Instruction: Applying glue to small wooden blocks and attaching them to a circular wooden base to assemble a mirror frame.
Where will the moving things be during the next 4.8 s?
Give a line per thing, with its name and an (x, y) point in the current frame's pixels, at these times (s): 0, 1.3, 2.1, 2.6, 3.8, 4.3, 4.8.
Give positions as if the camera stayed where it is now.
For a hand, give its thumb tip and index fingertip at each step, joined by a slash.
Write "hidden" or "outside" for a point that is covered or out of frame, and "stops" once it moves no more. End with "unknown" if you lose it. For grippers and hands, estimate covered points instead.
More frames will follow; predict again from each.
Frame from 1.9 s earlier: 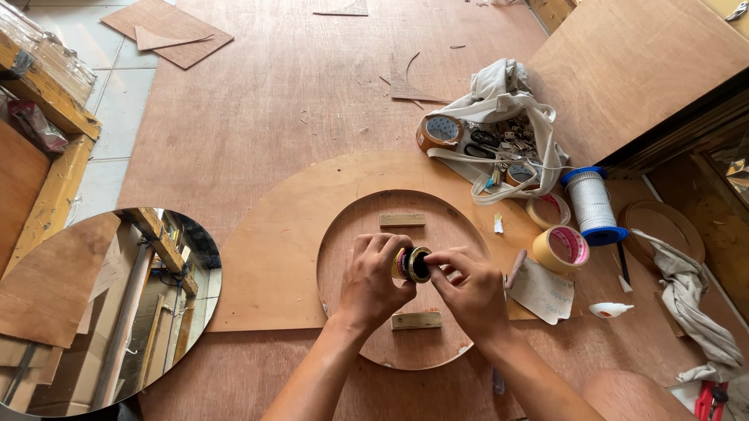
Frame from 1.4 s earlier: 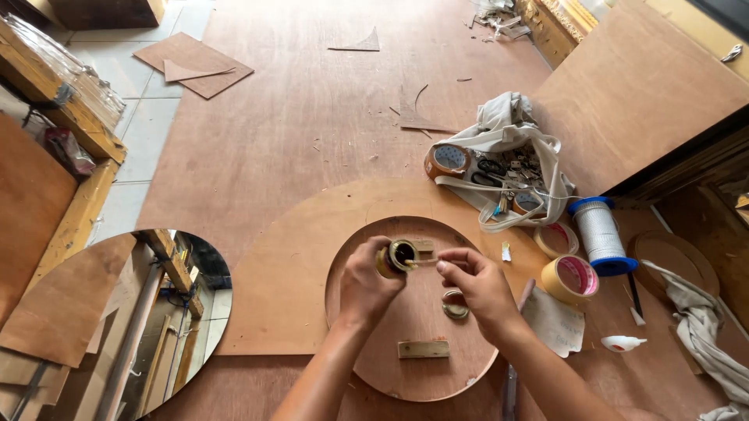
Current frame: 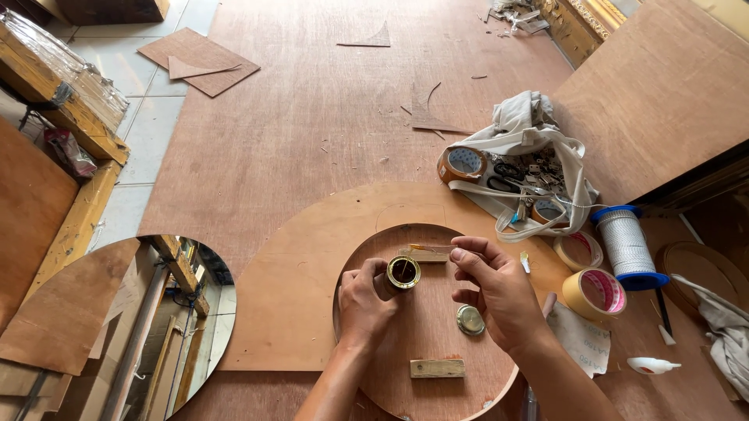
small glue can with yellow label: (399, 277) (398, 273) (395, 268) (393, 265) (381, 259) stops
thin wooden glue stick: (434, 248) (482, 156) (484, 153) (474, 188) (408, 271) (412, 265) (433, 261)
left hand: (403, 293)/(389, 269) (397, 292)/(389, 264) (397, 284)/(387, 259) (395, 285)/(385, 250) (375, 281)/(375, 244) stops
right hand: (455, 254)/(454, 245) (510, 167)/(508, 156) (513, 165)/(511, 153) (493, 197)/(496, 189) (409, 289)/(415, 287) (415, 278)/(420, 282) (440, 272)/(440, 278)

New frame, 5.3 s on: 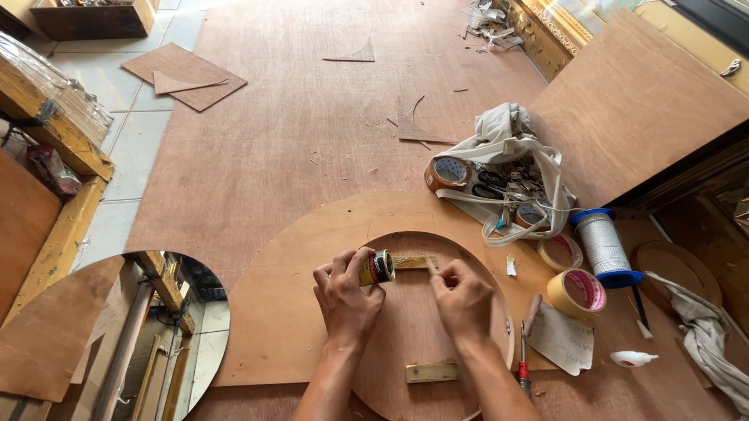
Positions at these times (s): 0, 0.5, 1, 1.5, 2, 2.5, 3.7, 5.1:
small glue can with yellow label: (376, 268) (378, 267) (378, 266) (393, 270) (388, 270) (387, 270) (368, 266) (371, 270)
thin wooden glue stick: (432, 269) (404, 270) (412, 269) (412, 268) (429, 240) (426, 235) (426, 254) (396, 269)
left hand: (371, 291)/(372, 253) (376, 289)/(372, 249) (374, 285)/(371, 251) (386, 291)/(390, 257) (393, 292)/(380, 259) (389, 291)/(377, 259) (379, 286)/(355, 258) (381, 292)/(362, 260)
right hand: (437, 274)/(439, 281) (412, 279)/(412, 279) (420, 271)/(428, 272) (418, 273)/(413, 265) (447, 248)/(446, 242) (444, 241)/(440, 234) (431, 264)/(436, 257) (394, 275)/(401, 273)

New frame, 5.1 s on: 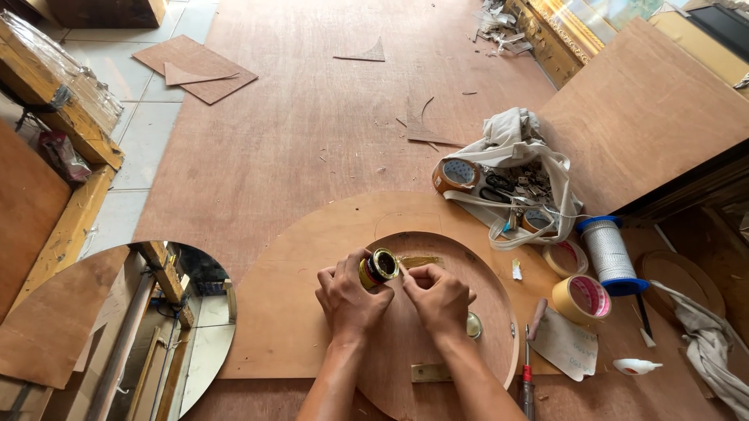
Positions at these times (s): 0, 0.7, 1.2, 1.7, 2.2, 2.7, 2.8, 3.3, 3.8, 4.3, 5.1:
thin wooden glue stick: (403, 269) (450, 271) (451, 268) (448, 268) (447, 269) (403, 272) (404, 272) (423, 258) (417, 262) (427, 250) (444, 217)
right hand: (401, 275)/(407, 273) (450, 277)/(455, 285) (450, 271)/(458, 290) (448, 269)/(452, 279) (454, 278)/(454, 280) (410, 273)/(409, 266) (410, 275)/(408, 268) (440, 257)/(436, 246) (428, 265)/(427, 253) (441, 254)/(437, 242) (463, 224)/(456, 215)

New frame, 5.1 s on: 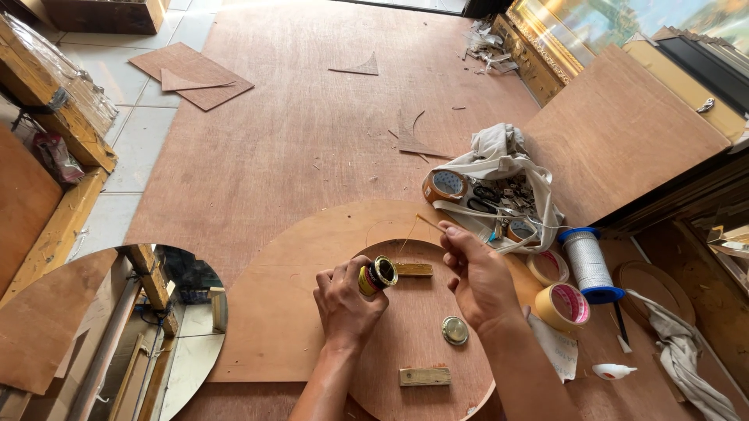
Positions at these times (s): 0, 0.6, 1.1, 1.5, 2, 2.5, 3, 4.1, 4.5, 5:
thin wooden glue stick: (432, 225) (418, 256) (409, 277) (403, 281) (411, 279) (412, 280) (433, 279) (429, 277) (433, 276) (408, 281)
left hand: (378, 297)/(369, 266) (372, 296)/(369, 263) (369, 295)/(368, 259) (362, 294)/(369, 260) (365, 292)/(371, 260) (367, 292)/(377, 262) stops
right hand: (450, 231)/(443, 222) (500, 177)/(493, 168) (418, 289)/(417, 290) (407, 292)/(407, 296) (415, 289)/(416, 295) (412, 285)/(412, 292) (438, 287)/(436, 297) (434, 288)/(433, 295) (436, 280)/(438, 295) (412, 295)/(412, 299)

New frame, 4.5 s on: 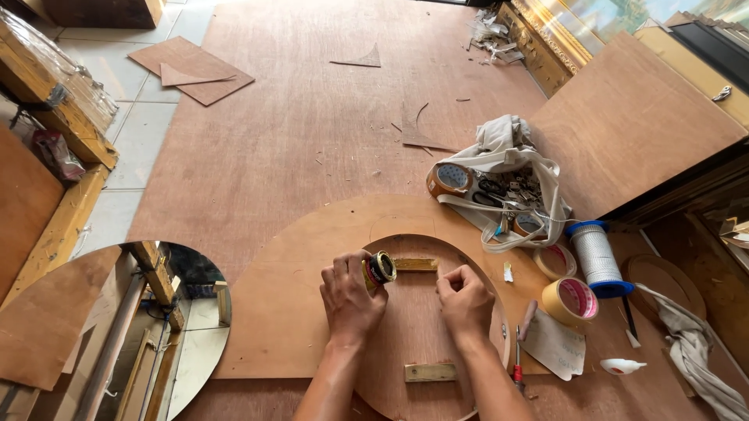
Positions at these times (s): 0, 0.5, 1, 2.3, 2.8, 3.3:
thin wooden glue stick: (439, 271) (414, 277) (407, 274) (402, 275) (408, 275) (409, 275)
right hand: (442, 275)/(444, 290) (417, 290)/(418, 295) (410, 285)/(409, 289) (406, 285)/(405, 288) (408, 287)/(408, 288) (414, 286)/(413, 287)

